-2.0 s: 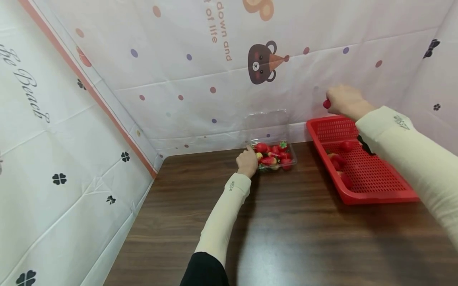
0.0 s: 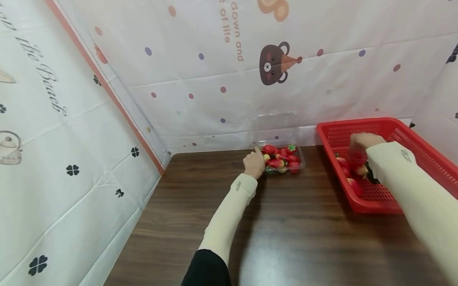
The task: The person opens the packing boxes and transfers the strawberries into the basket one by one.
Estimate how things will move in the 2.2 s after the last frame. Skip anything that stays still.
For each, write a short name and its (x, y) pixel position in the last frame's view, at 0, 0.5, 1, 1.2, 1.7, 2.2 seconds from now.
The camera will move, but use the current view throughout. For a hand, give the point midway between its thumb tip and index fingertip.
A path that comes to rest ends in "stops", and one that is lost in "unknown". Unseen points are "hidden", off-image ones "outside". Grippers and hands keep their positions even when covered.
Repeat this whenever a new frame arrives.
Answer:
red strawberry with green leaves: (292, 149) (292, 149) (290, 150) (290, 150) (288, 151) (287, 139)

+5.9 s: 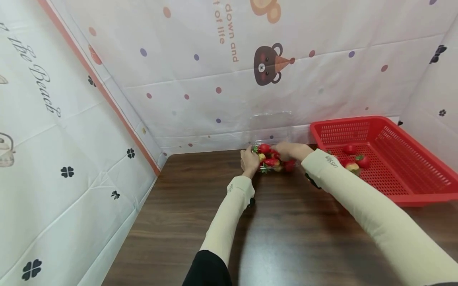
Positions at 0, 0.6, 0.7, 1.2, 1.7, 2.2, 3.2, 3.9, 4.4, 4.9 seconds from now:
red strawberry with green leaves: hidden hidden hidden (281, 147) (310, 123) (331, 117) (360, 136) (356, 148) (354, 158) (354, 158)
right hand: (279, 154) (279, 162) (279, 162) (284, 148) (314, 125) (338, 117) (366, 140) unknown

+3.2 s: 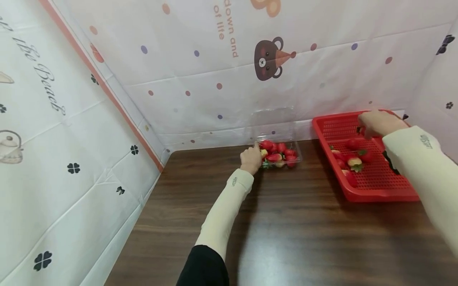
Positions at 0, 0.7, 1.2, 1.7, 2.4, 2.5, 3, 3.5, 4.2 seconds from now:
red strawberry with green leaves: (363, 131) (359, 144) (356, 153) stops
long red strawberry: (274, 157) (274, 157) (274, 157) (274, 157) (279, 158) (279, 158) (284, 151) (294, 137) (322, 115)

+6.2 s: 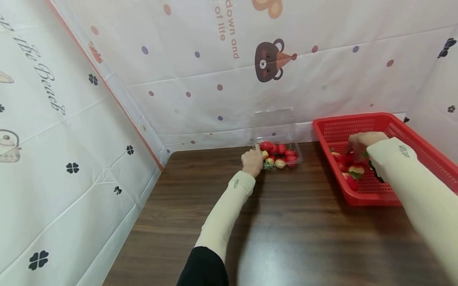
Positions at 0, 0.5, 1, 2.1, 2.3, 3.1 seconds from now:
red strawberry: (291, 154) (291, 154) hidden (291, 131) (297, 126) (327, 105)

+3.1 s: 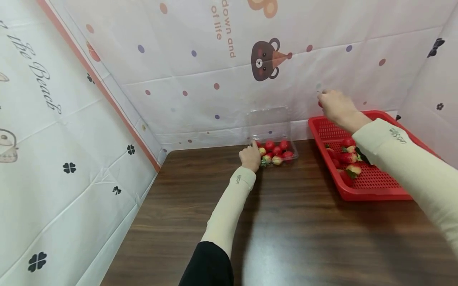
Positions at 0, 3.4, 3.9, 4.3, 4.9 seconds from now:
red strawberry: (284, 145) (278, 145) (290, 116) (311, 97) (328, 95)
right hand: (327, 103) (283, 148) (292, 119) (311, 98) (331, 99)

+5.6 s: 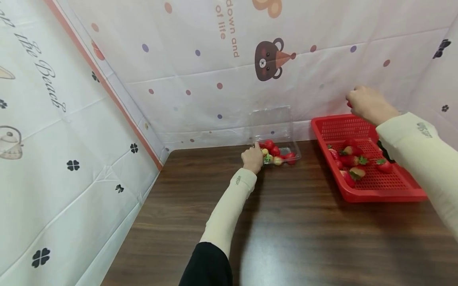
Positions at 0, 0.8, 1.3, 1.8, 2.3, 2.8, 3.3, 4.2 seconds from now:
red strawberry: (350, 103) hidden hidden (342, 154) stops
red strawberry: (291, 157) (291, 157) (291, 157) (291, 149) (292, 140) (293, 130) (311, 119) (339, 114)

